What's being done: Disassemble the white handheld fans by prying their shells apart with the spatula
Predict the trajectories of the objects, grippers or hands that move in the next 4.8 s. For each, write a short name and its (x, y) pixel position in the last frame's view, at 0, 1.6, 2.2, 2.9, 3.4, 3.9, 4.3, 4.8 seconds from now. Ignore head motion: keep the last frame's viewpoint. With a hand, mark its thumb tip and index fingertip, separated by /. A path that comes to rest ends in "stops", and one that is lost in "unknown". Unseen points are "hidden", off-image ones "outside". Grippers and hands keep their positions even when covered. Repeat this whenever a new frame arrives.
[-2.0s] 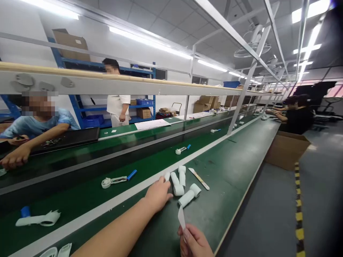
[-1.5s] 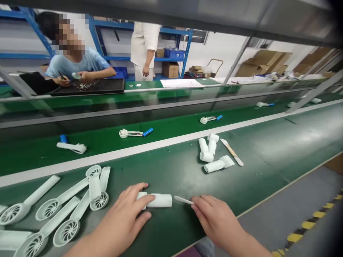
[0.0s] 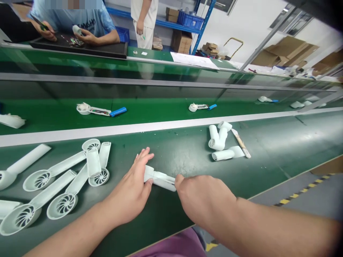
thin metal spatula: (170, 181) hidden (180, 202) (200, 164) (204, 162) (246, 158) (193, 174) (187, 185)
white handheld fan: (159, 179) (169, 182) (169, 193) (19, 76) stops
white handheld fan: (214, 138) (214, 138) (214, 138) (214, 138) (214, 138) (213, 133) (164, 178) (164, 183)
left hand: (149, 177)/(153, 156) (145, 186)/(160, 171) (143, 191)/(159, 181) (110, 138)/(109, 142) (162, 139)/(164, 137) (217, 148)/(218, 144) (145, 183)/(165, 174) (153, 185)/(159, 170)

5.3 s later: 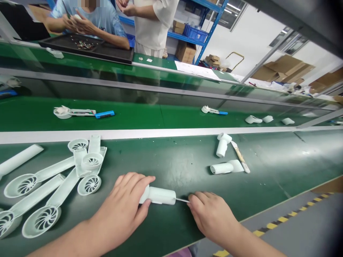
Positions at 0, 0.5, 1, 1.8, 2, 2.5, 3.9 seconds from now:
thin metal spatula: (183, 201) (172, 199) (162, 196) (167, 191) hidden hidden hidden
white handheld fan: (158, 195) (159, 195) (154, 194) (158, 194) (157, 198) (152, 198) (149, 209)
left hand: (145, 197)/(154, 180) (145, 196)/(152, 176) (145, 195)/(154, 178) (144, 192)/(160, 179) (144, 192)/(159, 179) (141, 195)/(154, 176) (130, 203)/(141, 190)
right hand: (194, 203)/(194, 209) (195, 214)/(186, 206) (184, 209)/(180, 210) (188, 217)/(180, 198) (172, 201)/(168, 193) (158, 205)/(153, 186) (141, 246)/(134, 230)

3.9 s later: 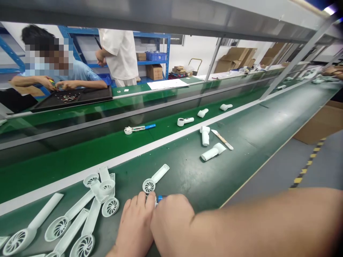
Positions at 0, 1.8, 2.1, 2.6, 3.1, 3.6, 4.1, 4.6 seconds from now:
thin metal spatula: hidden hidden hidden hidden hidden (198, 192) (196, 191) (189, 190)
white handheld fan: (159, 200) (115, 110) stops
white handheld fan: (203, 113) (203, 113) (203, 113) (186, 115) (197, 164) (177, 183) stops
white handheld fan with black display: (185, 121) (164, 128) (174, 133) (201, 146) stops
left hand: (147, 209)/(153, 197) (160, 133)/(154, 125) (172, 136)/(168, 136) (180, 123)/(173, 117) (167, 176)/(175, 171) (168, 193)/(170, 184) (164, 192)/(165, 173) (163, 189)/(163, 170)

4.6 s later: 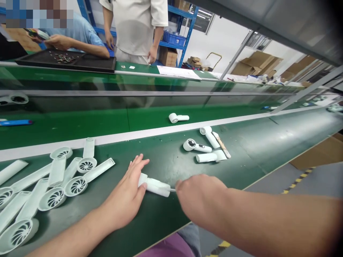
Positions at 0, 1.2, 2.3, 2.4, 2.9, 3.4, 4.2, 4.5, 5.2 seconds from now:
thin metal spatula: (171, 190) (157, 184) (169, 160) (170, 157) (176, 167) (175, 167) (174, 167) (182, 164) (174, 178)
white handheld fan: (154, 186) (147, 177) (146, 170) (143, 164) outside stops
white handheld fan: (178, 118) (178, 118) (178, 118) (178, 118) (178, 118) (106, 120) (145, 124) (159, 135) (151, 176)
white fan shell half with grille: hidden hidden (146, 186) (144, 185) (87, 121) (103, 158) stops
left hand: (143, 182)/(148, 162) (142, 181)/(146, 163) (129, 189)/(145, 178) (131, 188)/(140, 183) (92, 129)/(84, 129) (110, 129)/(102, 123) (155, 144)/(157, 130) (154, 141)/(165, 139) (144, 178)/(146, 173)
right hand: (174, 202)/(178, 196) (173, 202)/(170, 197) unknown

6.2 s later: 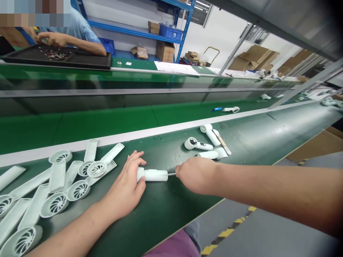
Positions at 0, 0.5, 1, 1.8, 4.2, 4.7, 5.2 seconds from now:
thin metal spatula: (172, 174) (171, 172) (170, 174) (166, 178) (179, 159) (181, 157) (218, 154)
white handheld fan: (153, 175) (154, 176) (150, 176) (149, 173) (106, 80) stops
left hand: (142, 177)/(146, 166) (143, 179)/(145, 168) (141, 175)/(147, 163) (140, 170)/(142, 155) (152, 183)/(161, 165) unknown
right hand: (195, 180)/(187, 177) (186, 179)/(180, 173) (179, 186)/(176, 185) (175, 185)/(174, 181) (189, 168)/(182, 163) (192, 165)/(185, 160) (220, 164)/(210, 159)

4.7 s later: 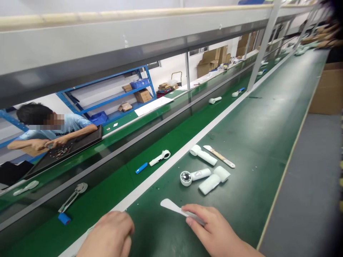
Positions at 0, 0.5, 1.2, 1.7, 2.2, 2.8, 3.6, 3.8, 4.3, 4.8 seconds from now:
thin metal spatula: (177, 209) (212, 186) (204, 249) (208, 253) (198, 252) (197, 249) outside outside hidden hidden
white handheld fan with black display: (195, 176) (193, 182) (173, 253) (173, 253) (172, 251) (173, 252) (173, 253) (170, 252) (172, 253) (169, 244)
right hand: (190, 215)/(183, 210) (217, 201)/(209, 194) (217, 248)/(220, 254) outside outside (216, 255)/outside outside outside outside outside

